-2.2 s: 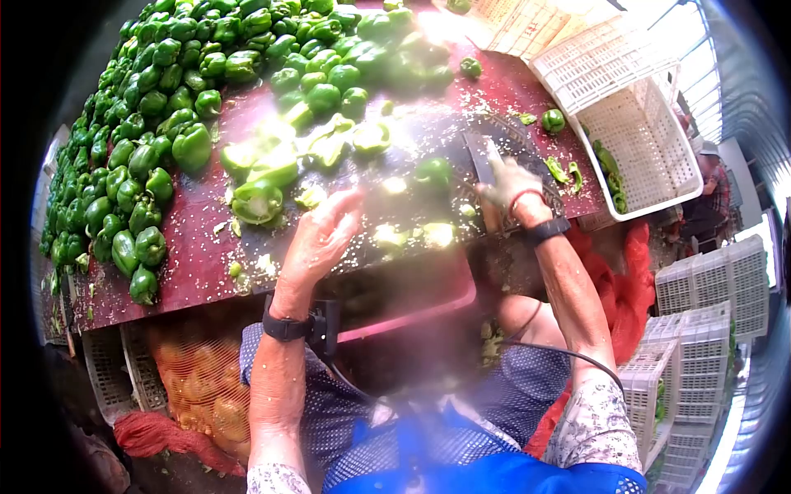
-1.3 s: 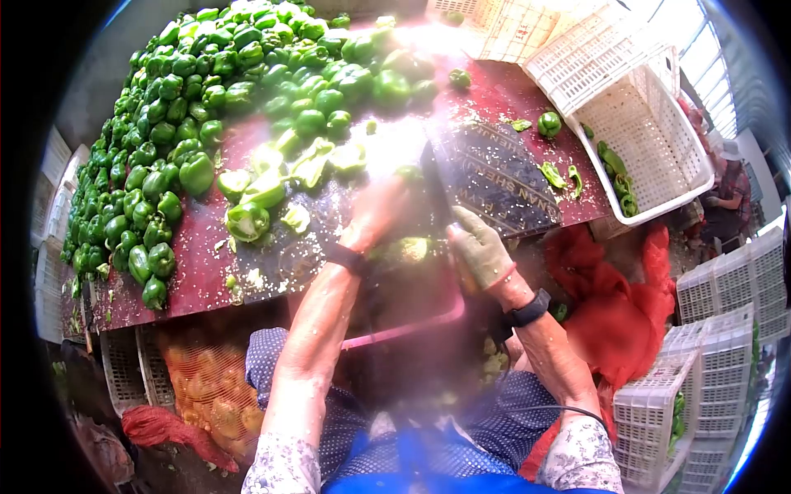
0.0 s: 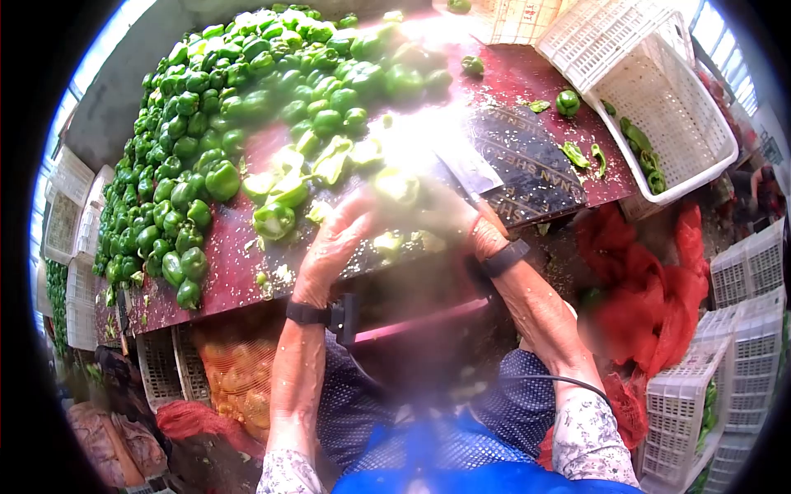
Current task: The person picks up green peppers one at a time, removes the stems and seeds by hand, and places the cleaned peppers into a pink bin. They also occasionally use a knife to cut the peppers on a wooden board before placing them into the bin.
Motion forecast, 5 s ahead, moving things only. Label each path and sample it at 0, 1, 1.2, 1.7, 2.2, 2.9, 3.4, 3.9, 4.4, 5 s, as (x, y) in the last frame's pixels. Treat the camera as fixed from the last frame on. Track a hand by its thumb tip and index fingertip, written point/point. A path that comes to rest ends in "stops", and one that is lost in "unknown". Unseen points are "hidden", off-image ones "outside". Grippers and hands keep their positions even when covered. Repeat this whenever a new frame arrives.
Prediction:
green pepper: (398, 188) (377, 205) (373, 215) (386, 212) (385, 229) (448, 208) hidden hidden hidden hidden
left hand: (374, 211)/(383, 207) (364, 207)/(384, 225) (339, 198)/(372, 217) (367, 204)/(384, 217) (387, 233)/(388, 234) (367, 230)/(368, 210) (335, 240)/(334, 229) (329, 230)/(330, 219) (312, 201)/(348, 196) (329, 204)/(361, 200)
right hand: (396, 214)/(394, 176) (389, 219)/(381, 192) (387, 226)/(384, 192) (388, 221)/(392, 189) (392, 234)/(384, 213) (481, 198)/(462, 178) (749, 336)/(745, 323) (408, 200)/(415, 189) (354, 206)/(353, 180) (357, 222)/(355, 203)

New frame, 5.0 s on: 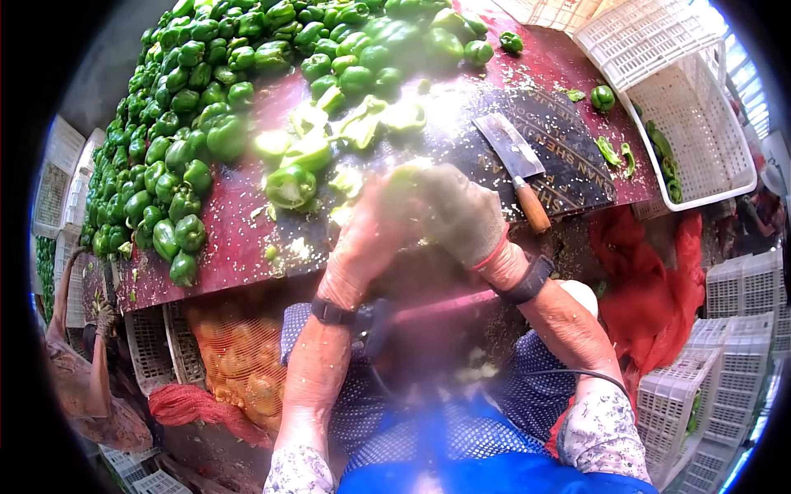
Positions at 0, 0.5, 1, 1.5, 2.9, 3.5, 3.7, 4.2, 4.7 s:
small green pepper piece: (405, 183) hidden hidden hidden (421, 183) (384, 185) (360, 187) (268, 212) (231, 228)
left hand: (379, 175)/(415, 173) (415, 188)/(423, 184) (410, 204)/(419, 194) (422, 193)/(428, 194) (418, 199)/(420, 166) (378, 185)/(395, 167) (346, 181)/(362, 157) (243, 176)/(263, 166) (211, 184)/(226, 166)
right hand: (413, 200)/(413, 177) (400, 220)/(411, 204) (418, 219)/(425, 195) (415, 218)/(425, 196) (440, 190)/(429, 181) (502, 205)/(498, 180) (475, 216)/(469, 197) (388, 204)/(393, 172) (328, 222)/(327, 185)

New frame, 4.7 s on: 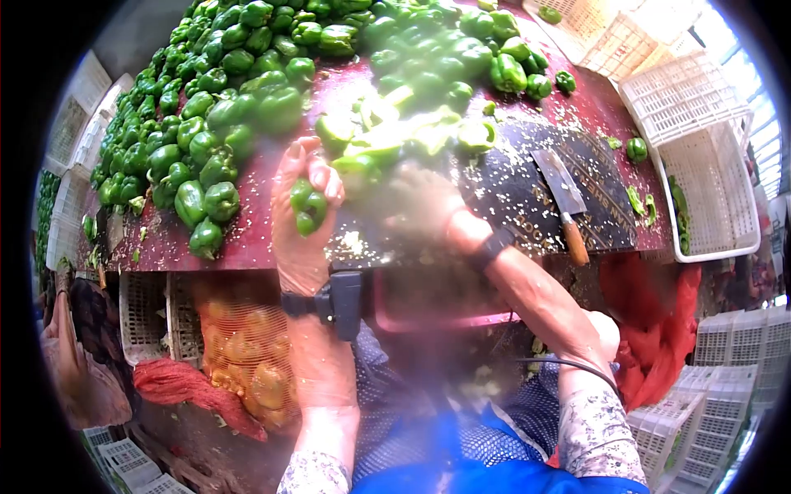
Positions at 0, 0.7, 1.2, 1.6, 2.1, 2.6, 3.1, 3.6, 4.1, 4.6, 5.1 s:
small green pepper piece: (307, 206) (315, 213) (405, 247) (462, 266) (489, 280) (477, 287) (468, 288) (459, 289) (454, 297) (453, 291) (445, 272)
large green pepper half: hidden (375, 190) (481, 198) (535, 225) (562, 260) (561, 272) (581, 259) (548, 257) (543, 269) (529, 253) (529, 219)
green pepper stem piece: hidden hidden hidden hidden hidden hidden hidden hidden hidden (525, 199) (550, 212)
left hand: (292, 151)/(316, 137) (307, 152)/(315, 142) (429, 186)/(448, 180) (494, 212)/(500, 203) (520, 216)/(530, 223) (511, 222)/(532, 231) (497, 223)/(518, 223) (488, 223)/(512, 230) (496, 241)/(500, 233) (504, 241)/(490, 207) (479, 213)/(488, 198)
right hand: (392, 221)/(395, 184) (381, 197)/(384, 174) (469, 217)/(477, 173) (523, 252)/(524, 215) (522, 283)/(528, 238) (528, 290)/(517, 233) (580, 278)/(534, 244) (538, 260)/(516, 221) (532, 262)/(505, 241) (516, 216)/(528, 196) (521, 224)/(509, 197)

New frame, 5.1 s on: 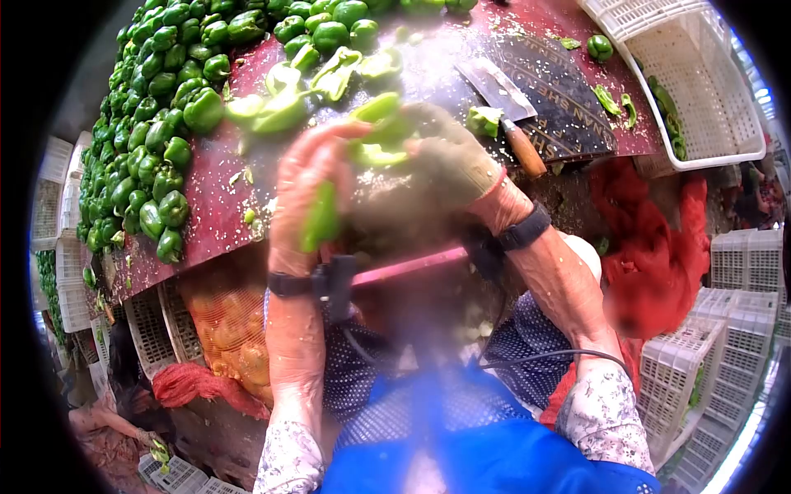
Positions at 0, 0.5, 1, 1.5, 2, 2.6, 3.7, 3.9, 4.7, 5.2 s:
small green pepper piece: (321, 216) (340, 229) (370, 237) (342, 226) (329, 211) hidden hidden hidden hidden hidden
large green pepper half: (381, 130) (392, 139) (401, 152) (367, 135) (388, 149) (367, 175) hidden hidden hidden hidden
green pepper half: (379, 65) (379, 65) (379, 65) (379, 65) (379, 65) (379, 65) (379, 65) (378, 75) (371, 126) (381, 143)
left hand: (341, 142)/(354, 123) (361, 146)/(369, 136) (396, 166)/(399, 151) (352, 146)/(359, 127) (361, 135)/(368, 116) (353, 130)/(352, 105) (305, 119)/(322, 106) (293, 120)/(313, 107) (322, 112)/(350, 98) (355, 126)/(372, 109)
right hand: (409, 140)/(396, 114) (409, 147)/(395, 112) (412, 152)/(408, 146) (421, 148)/(406, 128) (409, 145)/(382, 132) (351, 196)/(347, 186) (529, 14)/outside (375, 71)/(376, 50) (392, 134)/(390, 116) (370, 160)/(368, 128)

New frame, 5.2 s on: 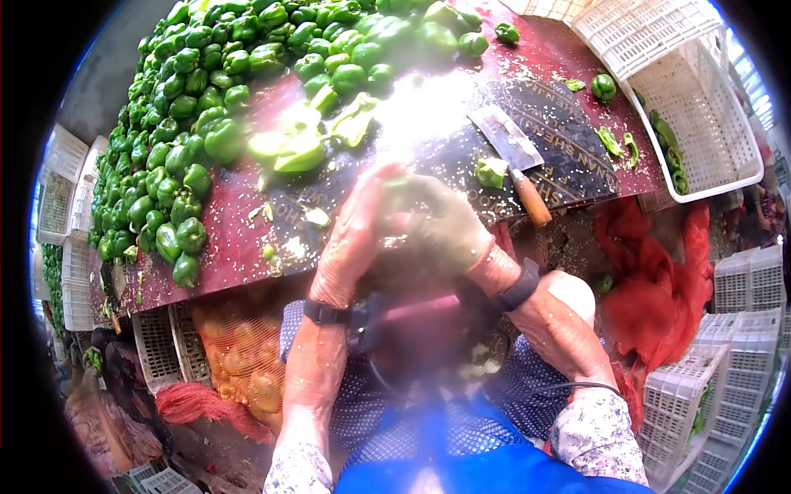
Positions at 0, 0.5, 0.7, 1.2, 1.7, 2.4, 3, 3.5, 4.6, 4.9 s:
green pepper half: (398, 193) (398, 205) (403, 213) (416, 220) (401, 199) (362, 209) (326, 219) (366, 234) (367, 262) (358, 281)
green pepper half: (352, 121) (352, 121) (352, 121) (352, 121) (352, 121) (352, 121) (351, 114) (398, 157) (380, 206) (369, 212)
left hand: (377, 181)/(392, 163) (396, 194)/(407, 179) (383, 191)/(405, 194) (409, 207)/(414, 197) (403, 192)/(411, 170) (394, 199)/(399, 175) (294, 173)/(309, 169) (360, 180)/(364, 164) (397, 221)/(391, 196) (395, 235)/(386, 185)
right hand: (392, 216)/(390, 184) (392, 233)/(388, 198) (385, 242)/(379, 201) (402, 223)/(409, 196) (409, 215)/(410, 185) (398, 210)/(400, 184) (342, 142)/(348, 124) (397, 185)/(400, 170) (420, 180)/(435, 170) (413, 211)/(410, 179)

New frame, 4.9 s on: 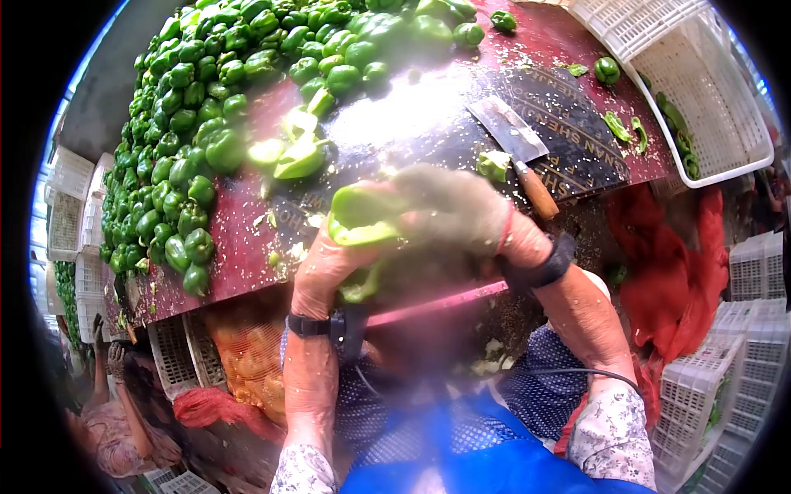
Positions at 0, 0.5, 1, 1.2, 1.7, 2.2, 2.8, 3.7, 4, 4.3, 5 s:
green pepper half: (360, 285) (367, 269) (354, 248) (352, 250) hidden hidden hidden hidden hidden hidden hidden
green pepper half: (363, 216) (386, 204) (426, 175) (398, 179) (478, 190) (749, 421) hidden hidden hidden hidden hidden
long green pepper half: (299, 159) (299, 159) (299, 159) (299, 159) (299, 159) (299, 159) (300, 159) (335, 185) (398, 192) (408, 205) (339, 241)
left hand: (390, 239)/(380, 188) (375, 215)/(385, 182) (346, 186)/(349, 161) (343, 183)/(344, 159) (351, 179)/(395, 158) (367, 198)/(373, 176) (195, 211)/(205, 186) (290, 176)/(322, 158) (366, 173)/(380, 153) (365, 174)/(383, 161) (282, 176)/(299, 190)
right hand: (407, 213)/(404, 180) (414, 213)/(409, 183) (434, 202)/(408, 159) (418, 198)/(417, 168) (489, 199)/(475, 181) (760, 367)/(756, 370) (298, 156)/(297, 139) (341, 245)/(316, 186) (392, 227)/(377, 180) (407, 231)/(393, 193) (361, 244)/(353, 231)

